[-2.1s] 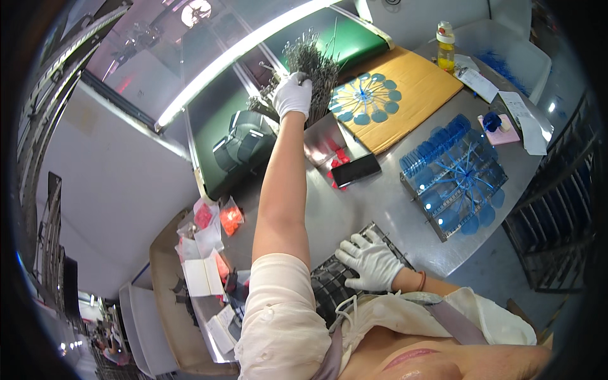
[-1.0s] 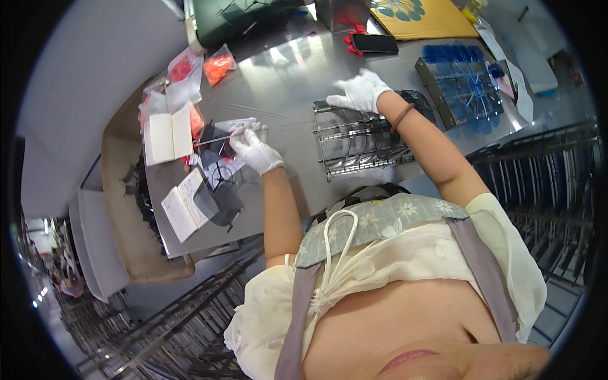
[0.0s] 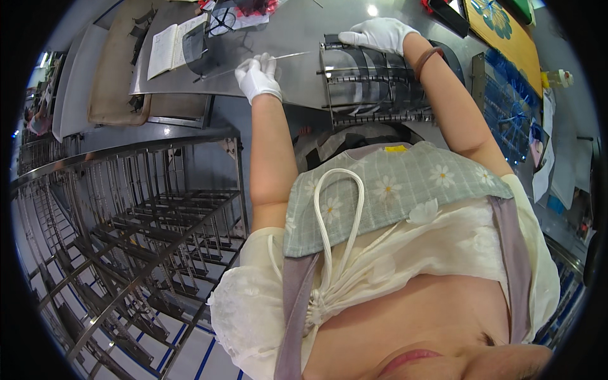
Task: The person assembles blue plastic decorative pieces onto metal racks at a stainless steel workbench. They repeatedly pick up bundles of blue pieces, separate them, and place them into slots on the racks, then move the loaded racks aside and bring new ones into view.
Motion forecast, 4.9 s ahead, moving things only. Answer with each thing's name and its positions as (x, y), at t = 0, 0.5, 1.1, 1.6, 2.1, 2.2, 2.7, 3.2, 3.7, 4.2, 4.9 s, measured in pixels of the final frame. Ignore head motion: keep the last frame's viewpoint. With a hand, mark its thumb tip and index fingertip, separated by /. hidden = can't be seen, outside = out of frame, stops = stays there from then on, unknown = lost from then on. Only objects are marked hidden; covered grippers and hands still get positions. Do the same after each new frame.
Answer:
metal rack of dark lenses: (388, 80) (381, 76) (380, 78) (391, 78) (385, 86) (381, 86) (381, 87) (383, 55) (395, 36) (385, 37) (382, 40)
thin metal rod: (255, 65) (271, 51) (290, 50) (297, 57) (314, 42) hidden hidden hidden hidden hidden hidden
thin metal rod: outside outside outside outside outside outside outside outside (288, 5) outside (239, 28)
left hand: (254, 60)/(248, 60) (277, 48)/(271, 46) (283, 47)/(276, 44) (265, 45)/(274, 61) (307, 35)/(300, 40) (314, 35)/(306, 41) (322, 57)/(310, 45) (319, 28)/(318, 18) outside outside (208, 21)/(198, 16)
right hand: (337, 39)/(351, 38) (351, 38)/(359, 33) (350, 38)/(355, 35) (392, 21)/(393, 19) (409, 50)/(417, 44) (400, 41)/(414, 44) (427, 49)/(428, 63) (444, 22)/(441, 29) (417, 45)/(428, 20) (411, 35)/(416, 12) (395, 19)/outside

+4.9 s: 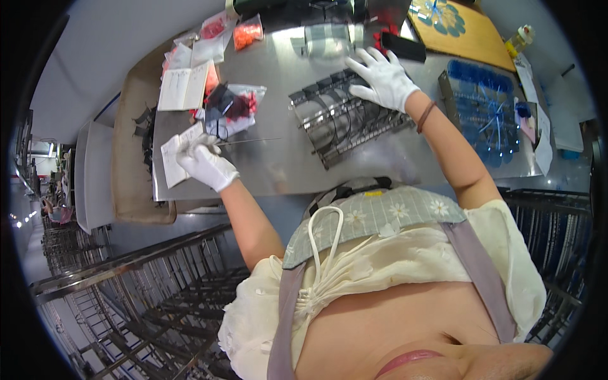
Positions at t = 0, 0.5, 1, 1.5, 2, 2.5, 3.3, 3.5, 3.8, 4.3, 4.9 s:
metal rack of dark lenses: (350, 112) (353, 118) (359, 120) (361, 120) (358, 118) (360, 118) (361, 119) (362, 119) (362, 120) (361, 120) (357, 119)
thin metal rod: (231, 142) (262, 188) (269, 194) (277, 180) (281, 178) (282, 180) (280, 180) (281, 180) (283, 178) (287, 173) (312, 172)
left hand: (205, 143)/(194, 139) (248, 198)/(241, 199) (251, 205)/(244, 206) (265, 184)/(260, 184) (264, 182)/(259, 179) (265, 188)/(261, 187) (264, 187)/(261, 186) (264, 189)/(259, 189) (269, 182)/(264, 181) (263, 183)/(257, 181) (301, 180)/(304, 193)
right hand: (353, 88)/(349, 58) (323, 126)/(314, 93) (320, 127)/(314, 92) (319, 126)/(314, 92) (319, 129)/(314, 95) (320, 127)/(314, 93) (321, 128)/(314, 94) (321, 128)/(314, 94) (320, 127)/(314, 93) (320, 127)/(314, 93) (341, 95)/(331, 58)

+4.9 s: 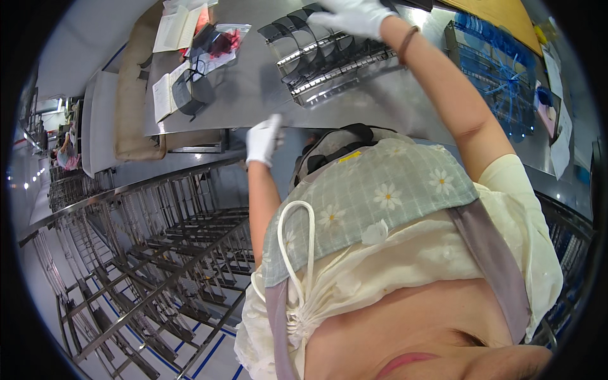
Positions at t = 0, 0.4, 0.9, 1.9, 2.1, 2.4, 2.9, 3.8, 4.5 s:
metal rack of dark lenses: (329, 49) (333, 49) (330, 42) (255, 120) (221, 197) (207, 178) (273, 78) (306, 48) (305, 43)
left hand: (276, 116)/(278, 130) (291, 94)/(274, 86) (289, 98)/(275, 106) (257, 110)/(249, 92) (215, 190)/(211, 172) (199, 190)/(200, 171) (281, 93)/(243, 55) (287, 90)/(277, 69) (295, 82)/(293, 74)
right hand: (307, 22)/outside (345, 24)/outside (403, 65)/(398, 55) (341, 152)/(332, 138) (330, 161)/(324, 151) (322, 94)/(321, 84) (406, 5)/outside (395, 3)/outside (314, 67)/(307, 38)

